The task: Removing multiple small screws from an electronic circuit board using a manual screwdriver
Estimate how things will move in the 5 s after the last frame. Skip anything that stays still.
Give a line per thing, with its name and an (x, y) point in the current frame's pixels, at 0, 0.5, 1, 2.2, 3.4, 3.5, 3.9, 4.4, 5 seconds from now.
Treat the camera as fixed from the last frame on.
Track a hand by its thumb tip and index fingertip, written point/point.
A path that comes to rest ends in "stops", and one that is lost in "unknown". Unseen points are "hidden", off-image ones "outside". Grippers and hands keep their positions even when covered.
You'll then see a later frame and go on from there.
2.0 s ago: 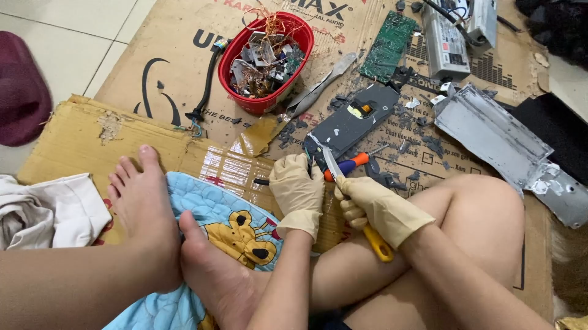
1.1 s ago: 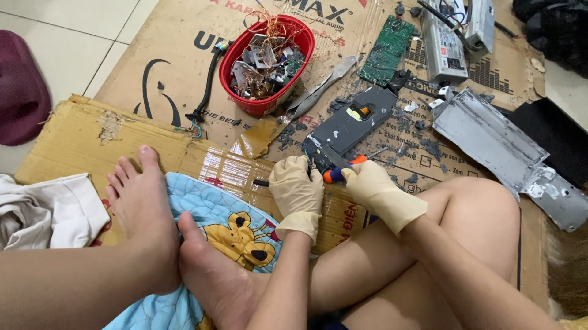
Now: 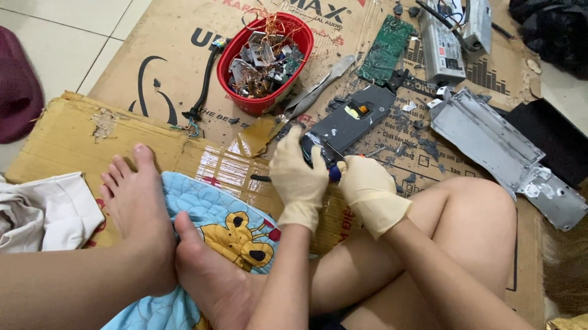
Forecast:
yellow-handled knife: (349, 169) (354, 174) (358, 177) (409, 194) (406, 193) (406, 193) (404, 191) (369, 210) (358, 205)
gray rubber-coated circuit board: (349, 123) (359, 122) (366, 124) (362, 134) (362, 134) (362, 134) (362, 134) (353, 129) (350, 129)
left hand: (315, 146)/(300, 129) (337, 140)/(322, 128) (331, 132)/(328, 131) (264, 130)/(262, 134) (279, 135)/(287, 122) (279, 133)/(285, 124) (282, 138)/(276, 134) (303, 149)/(301, 163) (307, 157)/(305, 165)
right hand: (340, 162)/(343, 167) (345, 165)/(345, 172) (344, 165)/(346, 176) (415, 156)/(401, 182) (410, 156)/(396, 181) (410, 156)/(396, 180) (406, 158)/(393, 180) (343, 186)/(364, 205) (341, 178)/(345, 197)

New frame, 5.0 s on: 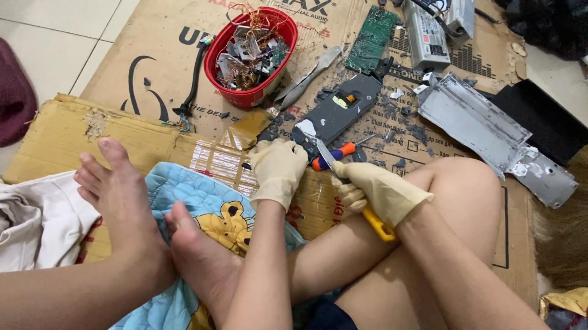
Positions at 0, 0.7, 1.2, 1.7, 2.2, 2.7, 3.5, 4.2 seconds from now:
yellow-handled knife: (350, 187) (333, 167) (345, 194) (331, 190) (365, 162) (374, 190) (366, 191) (362, 196)
right hand: (333, 162)/(337, 180) (318, 140)/(320, 152) (332, 161)/(332, 180) (320, 165)/(321, 179) (351, 143)/(352, 162) (353, 167)/(361, 183) (344, 171)/(352, 187) (342, 178)/(346, 189)

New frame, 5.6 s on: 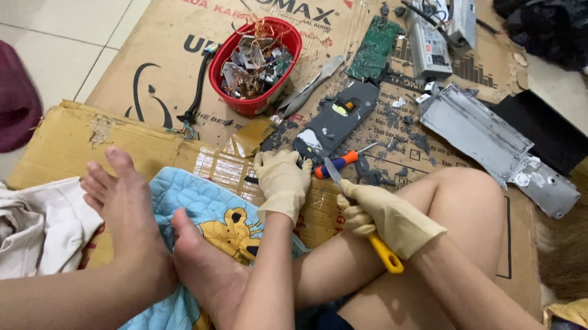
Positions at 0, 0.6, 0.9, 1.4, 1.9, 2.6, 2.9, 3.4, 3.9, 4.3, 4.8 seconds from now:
yellow-handled knife: (359, 212) (354, 209) (369, 171) (369, 169) (367, 158) (374, 152) (374, 143) (374, 146) (372, 143) (379, 157) (372, 146)
left hand: (309, 161)/(297, 170) (308, 155)/(296, 167) (314, 152)/(296, 168) (314, 154)/(298, 166) (313, 155)/(299, 164) (313, 152)/(300, 162) (313, 153)/(299, 159) (312, 151)/(299, 159) (312, 151)/(299, 158) (313, 151)/(299, 159) (313, 154)/(291, 156)
right hand: (342, 178)/(344, 202) (329, 178)/(339, 202) (358, 159)/(363, 176) (362, 169)/(366, 174) (356, 160)/(367, 169) (367, 156)/(372, 156) (369, 151)/(374, 155) (366, 150)/(372, 158) (364, 147)/(379, 157) (348, 147)/(366, 164) (364, 146)/(363, 149)

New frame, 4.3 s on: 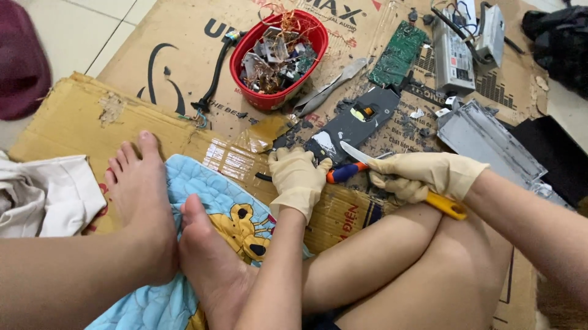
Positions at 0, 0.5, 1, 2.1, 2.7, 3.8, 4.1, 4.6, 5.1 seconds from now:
yellow-handled knife: (398, 178) (389, 165) (404, 170) (404, 167) (392, 175) (398, 136) (392, 155) (404, 174) (397, 168)
right hand: (367, 162)/(383, 183) (383, 164)/(380, 165) (390, 165)/(393, 179) (390, 171)/(394, 176) (378, 167)/(391, 180) (383, 154)/(390, 157) (371, 158)/(393, 167) (373, 169)/(396, 183) (373, 179)/(380, 175)

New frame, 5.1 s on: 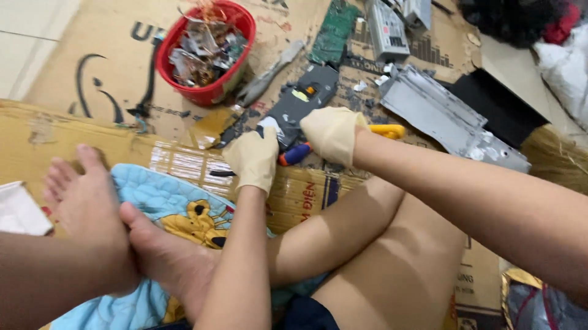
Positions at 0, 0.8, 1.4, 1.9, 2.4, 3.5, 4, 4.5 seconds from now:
yellow-handled knife: (345, 131) (350, 146) (374, 137) stops
orange and blue screwdriver: (300, 152) (300, 152) (300, 152) (294, 161) (354, 135) (316, 148) (320, 150) (323, 142)
gray rubber-coated circuit board: (300, 105) (303, 111) (315, 115) (309, 111) (301, 117) (295, 101) stops
left hand: (268, 125)/(261, 146) (268, 134)/(266, 152) (301, 144)/(273, 150) (274, 150)/(264, 165) (260, 139)/(250, 149) (278, 144)/(247, 109) stops
right hand: (318, 144)/(324, 139) (321, 145)/(339, 165) (370, 134)/(375, 136) (316, 171)/(308, 157) (358, 141)/(352, 126) (309, 146)/(305, 139) (306, 138)/(304, 135) (309, 126)/(308, 137)

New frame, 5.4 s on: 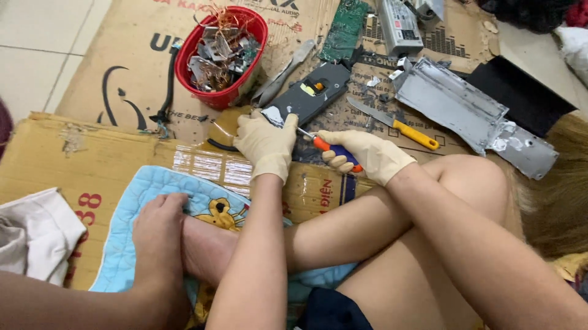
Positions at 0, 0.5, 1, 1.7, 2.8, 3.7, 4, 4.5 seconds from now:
orange and blue screwdriver: (327, 148) (327, 152) (328, 153) (325, 141) (316, 141) (316, 130) (320, 138) (345, 154)
left hand: (294, 117)/(259, 115) (288, 120)/(256, 113) (293, 119)/(254, 109) (292, 146)/(265, 111) (292, 145)/(268, 111) (293, 144)/(267, 112) (293, 144)/(268, 114) (304, 117)/(268, 112)
right hand: (320, 133)/(316, 139) (323, 136)/(315, 140) (323, 136)/(316, 135) (316, 124)/(315, 135) (306, 144)/(302, 135) (301, 114)/(308, 128) (312, 123)/(315, 136) (339, 147)/(334, 137)

